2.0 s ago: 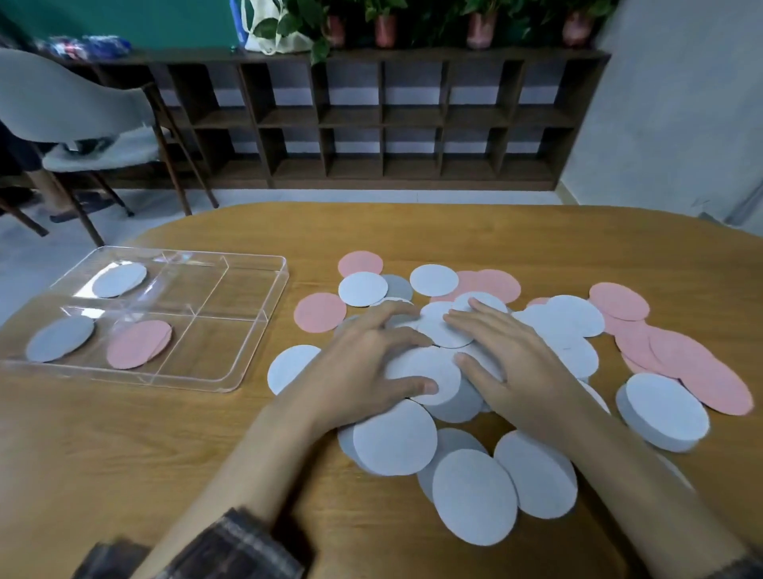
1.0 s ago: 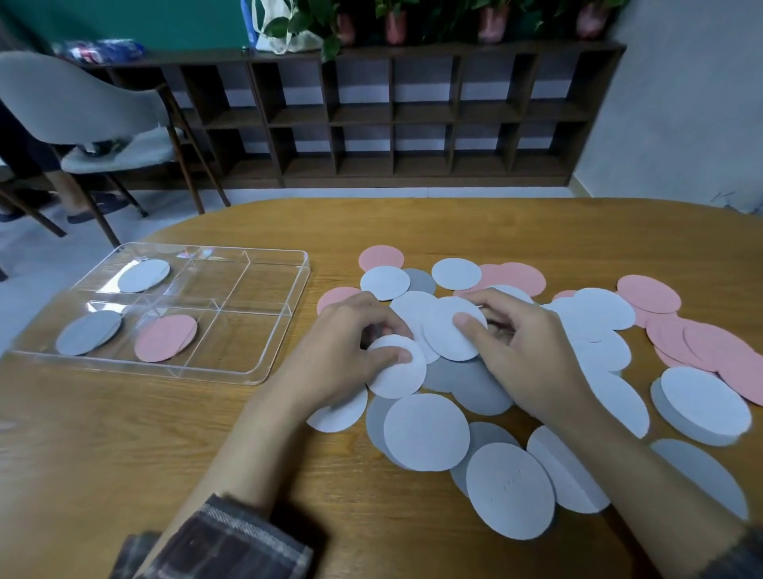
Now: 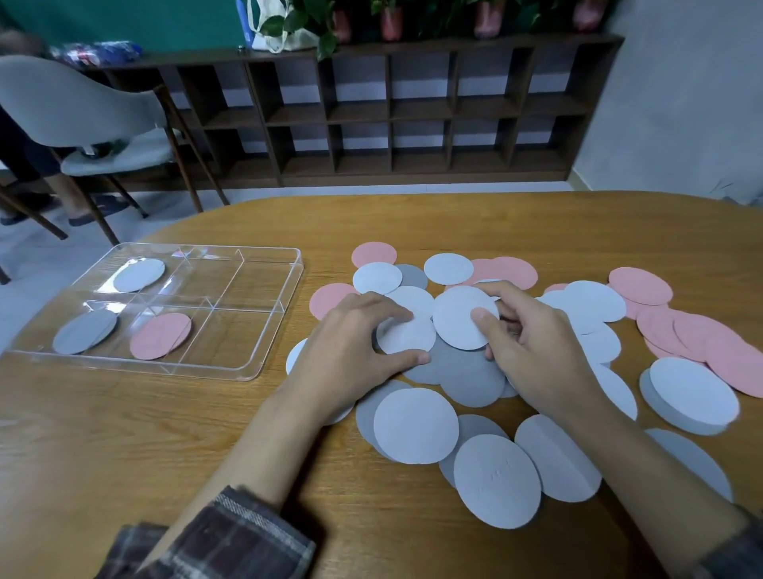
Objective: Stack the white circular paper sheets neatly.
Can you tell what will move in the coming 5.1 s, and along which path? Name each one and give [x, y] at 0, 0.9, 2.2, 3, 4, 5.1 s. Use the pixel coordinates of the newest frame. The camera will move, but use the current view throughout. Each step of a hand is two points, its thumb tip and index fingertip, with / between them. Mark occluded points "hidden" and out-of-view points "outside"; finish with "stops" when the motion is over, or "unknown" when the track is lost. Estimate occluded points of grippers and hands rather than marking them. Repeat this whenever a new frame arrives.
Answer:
white paper circle stack: [465, 318] [451, 333] [436, 338] [447, 333] [431, 342] [416, 337]
white paper circle: [415, 425] [415, 425] [415, 425] [403, 410] hidden hidden
white paper circle: [311, 359] [311, 359] [311, 359] [311, 359] [333, 355] [353, 351]
left hand: [430, 355]/[413, 315] [450, 360]/[439, 311] [419, 334]/[410, 321] [419, 407]/[414, 380] [390, 360]/[374, 341] [335, 338]/[338, 338]
right hand: [480, 308]/[466, 292] [465, 322]/[448, 306] [461, 319]/[437, 314] [471, 321]/[443, 306] [448, 335]/[424, 303] [442, 329]/[415, 297]

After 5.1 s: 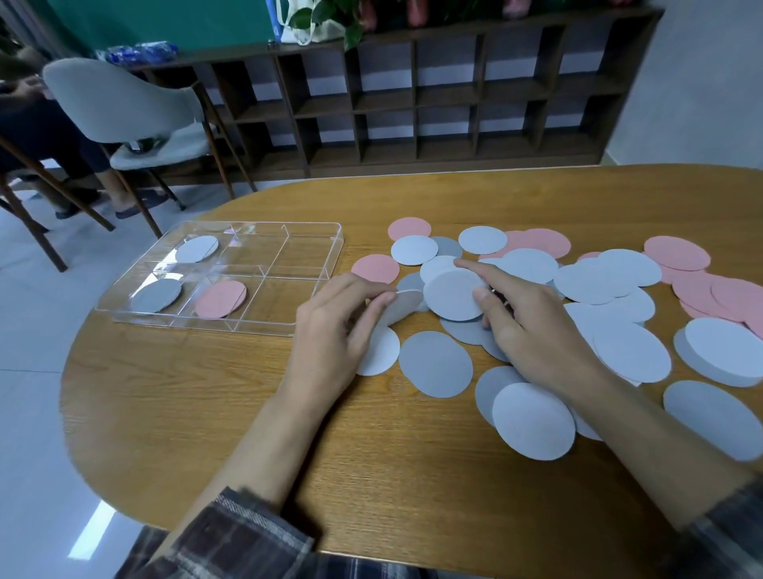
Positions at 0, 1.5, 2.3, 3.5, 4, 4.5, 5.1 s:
white paper circle stack: [455, 295] [453, 307] [480, 287] [543, 294] [533, 296] [516, 304] [510, 303]
white paper circle: [373, 350] [373, 348] [468, 294] hidden hidden hidden hidden
white paper circle: [533, 420] [533, 420] [533, 420] [534, 422] [520, 398] [507, 309] hidden
left hand: [382, 294]/[384, 295] [385, 338]/[399, 309] [473, 279]/[468, 263] [544, 420]/[539, 375] [525, 391]/[526, 364] [490, 301]/[480, 279] [487, 294]/[484, 279]
right hand: [481, 286]/[455, 258] [473, 302]/[454, 264] [515, 276]/[487, 243] [563, 292]/[542, 268] [555, 290]/[531, 263] [553, 286]/[519, 262] [529, 297]/[518, 255]

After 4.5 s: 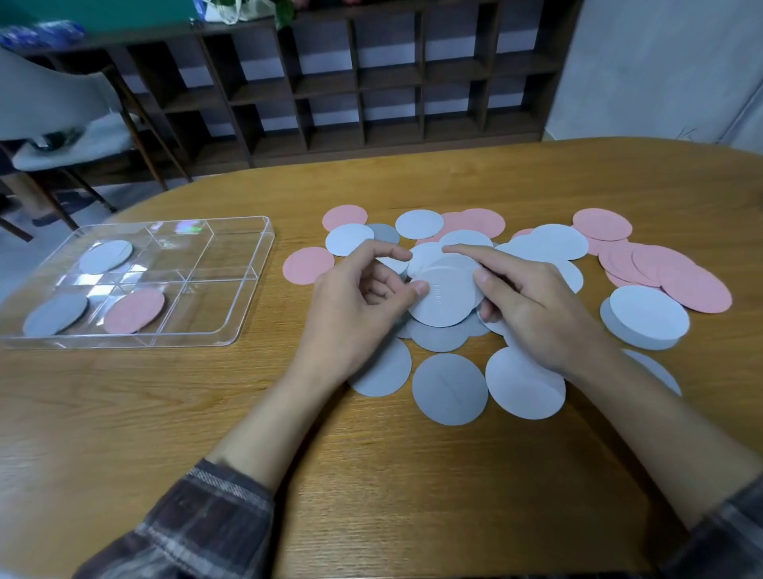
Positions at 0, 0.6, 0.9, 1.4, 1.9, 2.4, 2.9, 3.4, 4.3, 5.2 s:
white paper circle stack: [447, 289] [442, 289] [453, 287] [532, 278] [519, 282] [496, 292] [494, 292] [513, 277] [499, 253] [481, 267]
white paper circle: [525, 382] [525, 382] [525, 382] [528, 383] [516, 362] [492, 298] hidden hidden hidden hidden
white paper circle: [433, 261] [433, 261] [433, 261] [433, 261] [433, 261] [433, 261] [433, 261] [438, 270] [445, 273] hidden
left hand: [420, 288]/[409, 266] [417, 282]/[415, 266] [427, 289]/[420, 258] [525, 388]/[499, 343] [504, 359]/[495, 331] [479, 292]/[469, 271] [480, 285]/[465, 278] [449, 294]/[433, 256] [425, 251]/[427, 259] [420, 272]/[398, 249]
right hand: [481, 268]/[446, 246] [460, 281]/[447, 239] [475, 281]/[456, 261] [556, 276]/[538, 254] [542, 276]/[522, 238] [535, 276]/[503, 247] [513, 291]/[495, 260] [532, 280]/[517, 252] [515, 252]/[505, 206] [500, 262]/[480, 237]

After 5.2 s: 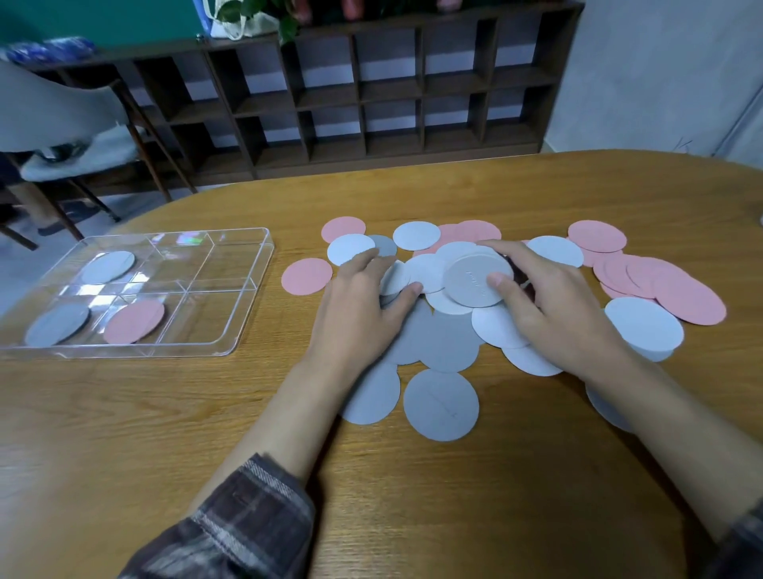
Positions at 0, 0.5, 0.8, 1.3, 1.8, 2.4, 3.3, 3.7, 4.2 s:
white paper circle stack: [477, 278] [480, 279] [481, 276] [480, 272] [459, 288] [478, 271] [500, 259] [470, 281] [467, 283]
white paper circle: [384, 277] [386, 276] [416, 277] [441, 285] hidden hidden hidden hidden hidden
white paper circle: [428, 273] [428, 273] hidden hidden hidden [426, 273] [437, 273] [461, 285] hidden
left hand: [416, 283]/[395, 260] [401, 266]/[403, 282] [405, 258]/[413, 266] [423, 271]/[429, 276] [442, 278]/[438, 266] [442, 282]/[431, 262] [410, 255]/[419, 253] [439, 278]/[440, 259] [445, 275]/[445, 252]
right hand: [495, 274]/[476, 249] [500, 274]/[479, 246] [502, 271]/[488, 231] [502, 268]/[487, 226] [489, 276]/[470, 236] [500, 271]/[484, 249] [519, 260]/[508, 236] [506, 269]/[487, 231] [485, 282]/[478, 236]

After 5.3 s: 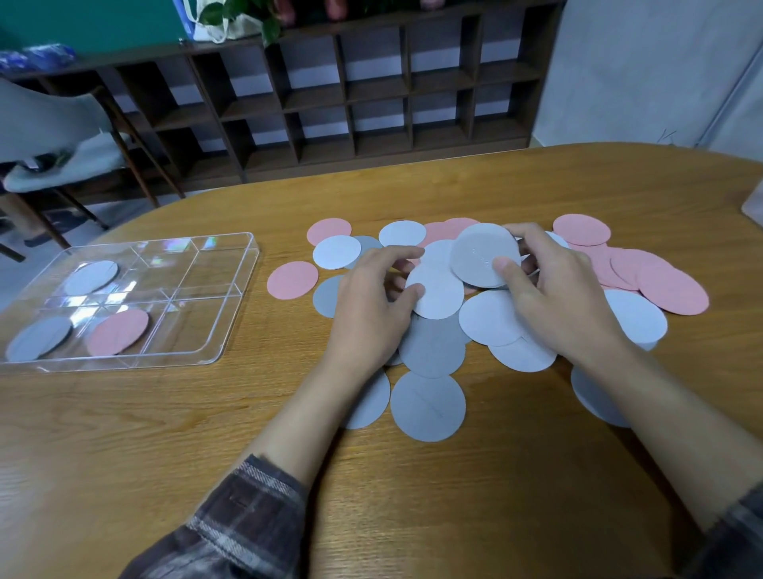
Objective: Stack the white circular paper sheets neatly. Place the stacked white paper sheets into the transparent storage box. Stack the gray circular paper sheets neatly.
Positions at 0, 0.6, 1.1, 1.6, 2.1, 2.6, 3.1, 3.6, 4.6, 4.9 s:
white paper circle stack: [484, 255] [458, 279] [451, 284] [448, 287] [346, 309] [172, 279] [122, 253] [143, 268] stops
left hand: [413, 287]/[421, 253] [423, 275]/[421, 271] [424, 277]/[428, 257] [424, 295]/[420, 274] [322, 323]/[317, 298] [148, 290]/[143, 277] [89, 250]/[95, 253] [113, 264]/[111, 268] [338, 265]/[339, 248] [355, 264]/[336, 237]
right hand: [504, 259]/[494, 236] [485, 268]/[464, 231] [470, 284]/[467, 235] [472, 290]/[466, 269] [369, 311]/[361, 289] [185, 269]/[191, 258] [136, 238]/[152, 237] [155, 251]/[160, 247] [398, 270]/[389, 249] [417, 280]/[409, 251]

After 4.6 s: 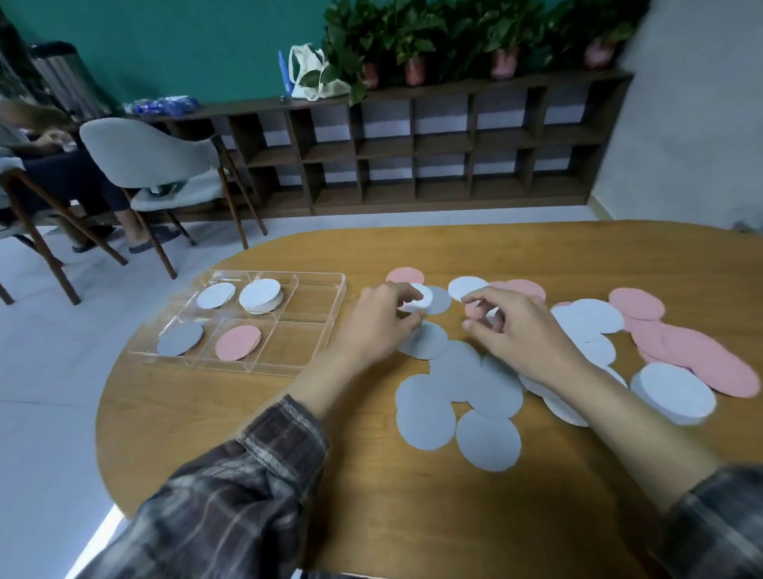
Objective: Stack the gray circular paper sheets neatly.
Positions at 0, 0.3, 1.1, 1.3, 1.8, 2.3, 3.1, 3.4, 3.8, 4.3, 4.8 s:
white paper circle: [414, 296] [414, 298] [429, 297] [462, 312] [529, 311] [533, 312] [517, 323] [510, 322] [572, 318] [575, 311] [547, 327]
white paper circle: [469, 288] [469, 288] [469, 288] [469, 288] [469, 288] [470, 298] [498, 316] hidden hidden hidden hidden
white paper circle: [506, 313] [506, 313] [506, 313] [506, 313] [506, 313] [506, 313] [509, 315] [510, 316] [512, 317] [515, 319] [540, 332]
left hand: [418, 313]/[419, 298] [428, 311]/[413, 287] [419, 286]/[418, 290] [440, 290]/[445, 295] [466, 315]/[467, 297] [478, 306]/[470, 285] [477, 308]/[483, 306] [488, 314]/[488, 319] [511, 332]/[506, 304] [508, 312]/[504, 317] [519, 321]/[521, 318]
right hand: [469, 324]/[462, 305] [483, 333]/[478, 308] [482, 336]/[478, 317] [478, 328]/[478, 302] [541, 311]/[533, 303] [550, 310]/[540, 310] [544, 313]/[518, 307] [531, 317]/[513, 310] [594, 316]/[575, 309] [600, 309]/[581, 302] [579, 318]/[549, 312]

